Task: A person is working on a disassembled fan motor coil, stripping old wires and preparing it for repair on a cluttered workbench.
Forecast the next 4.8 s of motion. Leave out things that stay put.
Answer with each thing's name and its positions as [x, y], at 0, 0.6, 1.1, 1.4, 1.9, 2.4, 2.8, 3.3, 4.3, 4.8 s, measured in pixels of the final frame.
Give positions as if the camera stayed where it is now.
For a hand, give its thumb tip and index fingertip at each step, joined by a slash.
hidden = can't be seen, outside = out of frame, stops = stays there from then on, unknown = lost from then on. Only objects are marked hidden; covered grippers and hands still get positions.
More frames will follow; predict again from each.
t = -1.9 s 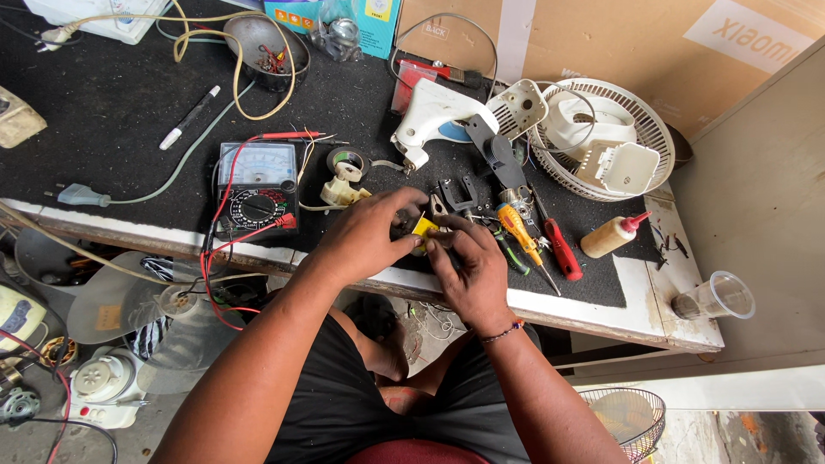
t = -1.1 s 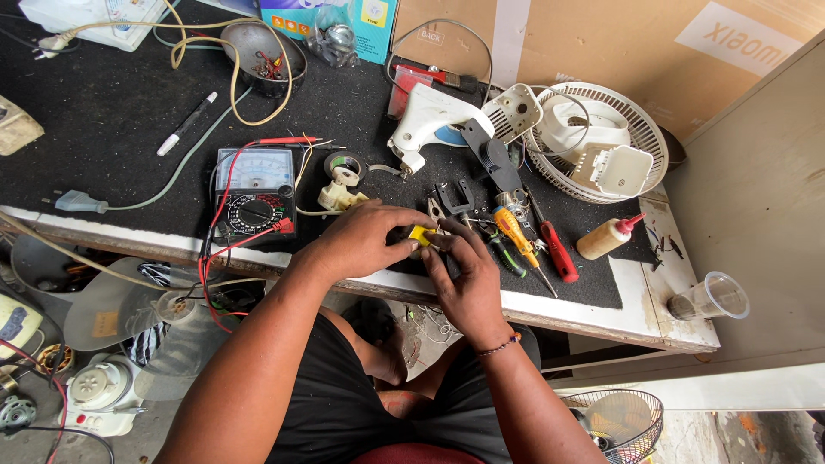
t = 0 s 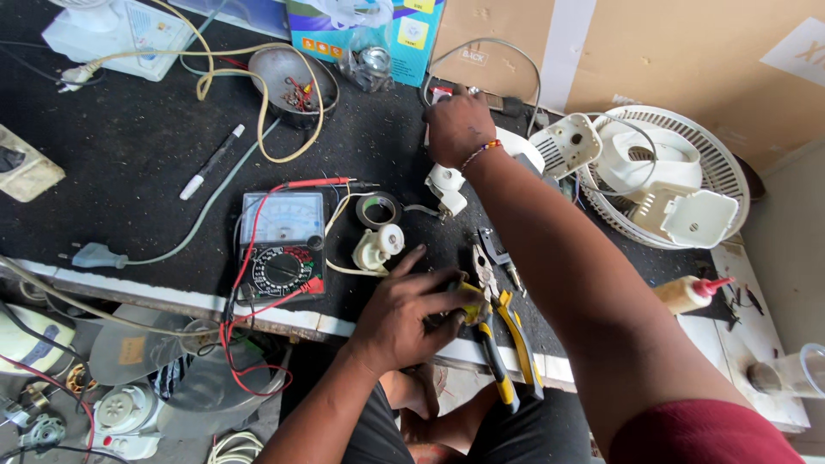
fan motor coil with yellow tape: [469, 304] [463, 301] [464, 299] [463, 297] [464, 297] [461, 297] [455, 286] [449, 282] stops
clear bag of red zip ties: [438, 98] [443, 109] [425, 113] [409, 125] [410, 162] stops
red zip tie: hidden hidden hidden hidden hidden [459, 176] [480, 173] [523, 223] [458, 332] [454, 327]
left hand: [461, 314]/[481, 298] [455, 311]/[477, 293] [462, 310]/[480, 292] [456, 305]/[477, 289] [458, 308]/[481, 293] [456, 306]/[473, 278] [457, 300]/[460, 254] [449, 290]/[455, 264] [444, 279]/[449, 261] [445, 279]/[449, 262]
right hand: [441, 137]/[430, 131] [433, 145]/[440, 141] [422, 115]/[426, 112] [429, 115]/[428, 111] [443, 163]/[431, 150] [479, 180]/[479, 173] [516, 181]/[512, 173] [552, 252]/[553, 239] [466, 374]/[470, 367] [462, 362]/[467, 351]

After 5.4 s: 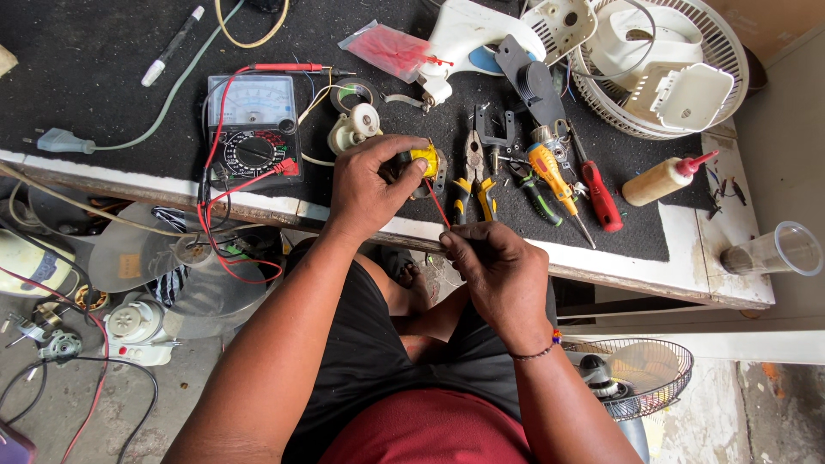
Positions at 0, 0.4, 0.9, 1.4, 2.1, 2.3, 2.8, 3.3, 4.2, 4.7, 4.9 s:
red zip tie: [437, 204] [429, 196] [428, 184] [431, 144] stops
red zip tie: hidden hidden hidden hidden hidden hidden hidden [438, 58] [464, 92] [440, 103] [455, 94]
left hand: [424, 157]/[427, 137] [426, 159]/[427, 140] [427, 161]/[428, 142] [428, 161]/[428, 145] [427, 171]/[425, 151] stops
right hand: [450, 234]/[455, 232] [430, 222]/[434, 215] [432, 202]/[429, 186] [434, 186]/[428, 176] [429, 203]/[425, 190] [446, 200]/[443, 183] [463, 96]/[460, 81] [458, 66]/[452, 54] [504, 112]/[512, 107] [463, 130]/[472, 114] [458, 125]/[459, 111]

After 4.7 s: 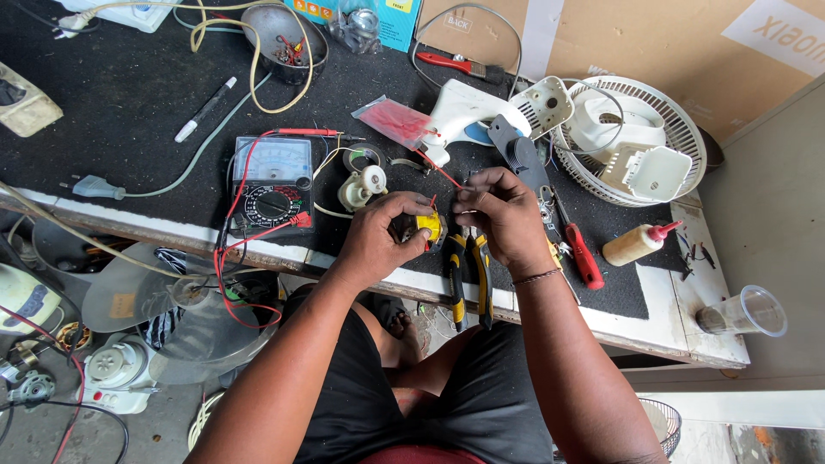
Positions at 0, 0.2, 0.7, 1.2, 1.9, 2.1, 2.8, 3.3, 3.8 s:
red zip tie: [441, 171] [454, 165] [476, 184] [467, 198] [465, 205] [463, 210] [453, 217] [450, 205] [449, 200]
right hand: [461, 195]/[469, 182] [457, 191]/[457, 179] [441, 189]/[444, 186] [441, 193]/[442, 190] [438, 198]/[435, 193] [436, 198]/[434, 192] [437, 200]/[436, 194] [443, 199]/[433, 189] [438, 199]/[433, 189]

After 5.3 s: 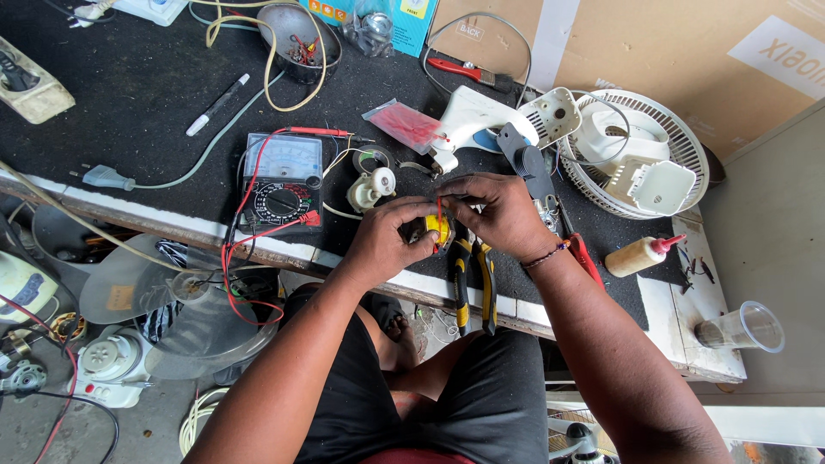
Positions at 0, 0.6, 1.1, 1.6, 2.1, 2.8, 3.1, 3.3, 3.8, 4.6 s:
red zip tie: [440, 210] [428, 221] [425, 220] [429, 223] [433, 240] [436, 242] [448, 249] [446, 247] [442, 238] [447, 230]
left hand: [438, 234]/[444, 208] [438, 235]/[442, 210] [440, 236]/[444, 211] [437, 238]/[429, 202] [434, 235]/[425, 201] [433, 236]/[422, 205] [436, 235]/[422, 204] [436, 232]/[429, 197] [434, 218]/[443, 193] [433, 213]/[442, 199]
right hand: [446, 199]/[440, 189] [441, 200]/[429, 187] [444, 200]/[434, 192] [442, 203]/[431, 189] [436, 209]/[428, 198] [435, 208]/[429, 200] [438, 211]/[425, 197] [471, 226]/[458, 203] [437, 252]/[437, 237] [440, 246]/[442, 243]

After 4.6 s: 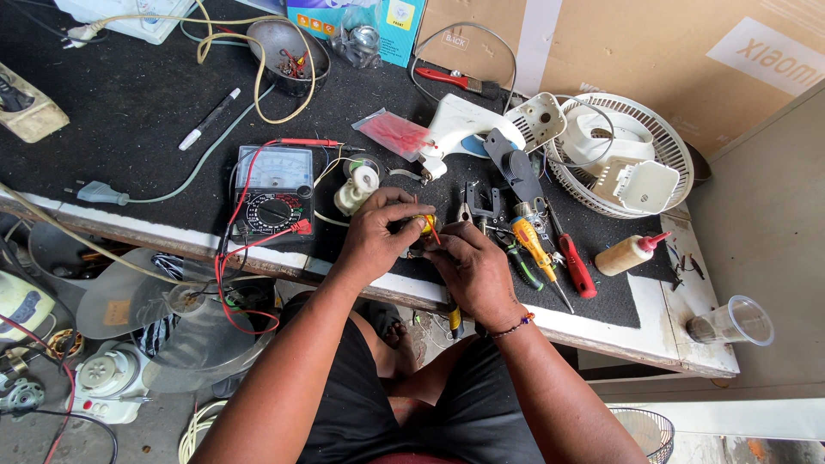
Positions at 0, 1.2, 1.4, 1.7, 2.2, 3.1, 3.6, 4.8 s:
red zip tie: [434, 233] [427, 237] [429, 240] [427, 242] [422, 241] [429, 230] hidden [424, 215]
right hand: [429, 249]/[430, 247] [436, 240]/[445, 231] [442, 242]/[448, 235] [425, 248]/[426, 241] [423, 248]/[424, 243] [431, 236]/[436, 231] [428, 227]/[430, 226] [425, 259]/[433, 258]

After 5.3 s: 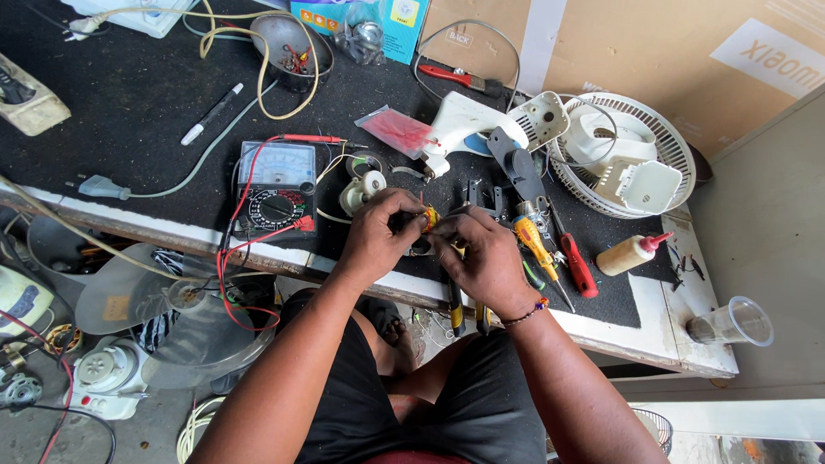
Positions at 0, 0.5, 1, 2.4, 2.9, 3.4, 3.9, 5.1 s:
left hand: [427, 215]/[421, 211] [425, 232]/[422, 202] [426, 236]/[413, 212] [422, 232]/[427, 213] stops
right hand: [431, 238]/[436, 234] [441, 231]/[440, 203] [434, 223]/[433, 204] [434, 226]/[434, 202] [432, 229]/[431, 210] [427, 232]/[430, 210] [428, 230]/[432, 208] [429, 235]/[428, 250]

